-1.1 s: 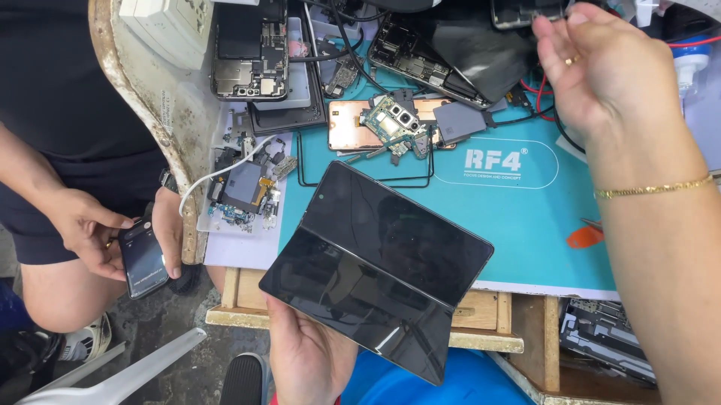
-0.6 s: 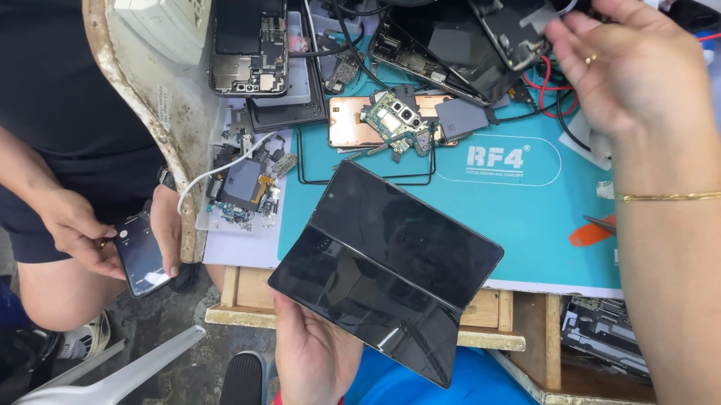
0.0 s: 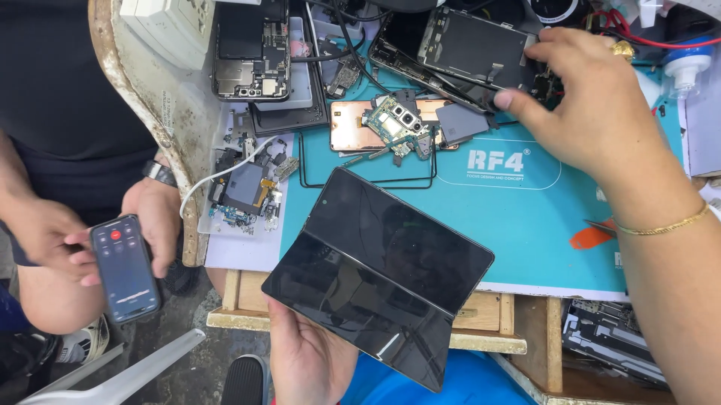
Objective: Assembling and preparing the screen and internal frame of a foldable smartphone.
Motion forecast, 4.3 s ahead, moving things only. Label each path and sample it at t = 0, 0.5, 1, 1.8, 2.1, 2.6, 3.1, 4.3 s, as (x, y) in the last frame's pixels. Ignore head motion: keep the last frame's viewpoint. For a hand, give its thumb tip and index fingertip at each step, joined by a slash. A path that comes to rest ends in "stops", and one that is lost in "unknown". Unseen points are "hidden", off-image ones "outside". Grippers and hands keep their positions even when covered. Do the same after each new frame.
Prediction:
foldable smartphone: (377, 276) (380, 275) (386, 281) (386, 283) (389, 285) (391, 284) (392, 289) (480, 270)
detached phone screen with metal backing: (475, 49) (494, 25) hidden hidden hidden hidden hidden hidden
opened black phone with exposed circuitry: (419, 68) (419, 68) (419, 68) (433, 41) (431, 44) (433, 43) (432, 53) (439, 58)
glossy black panel: (470, 59) (470, 59) (465, 49) (452, 22) (450, 24) (452, 24) (440, 25) (465, 32)
left hand: (269, 296)/(304, 251) (270, 293)/(308, 247) (272, 297)/(310, 253) (272, 300)/(300, 256) (274, 299)/(314, 255) (275, 299)/(316, 254) (274, 302)/(319, 261) (373, 290)/(425, 249)
right hand: (504, 99)/(531, 50) (557, 36)/(552, 21) outside/(544, 3) (496, 55)/(501, 6) (486, 71)/(500, 2) (492, 67)/(518, 7) (483, 16)/outside (570, 325)/(556, 281)

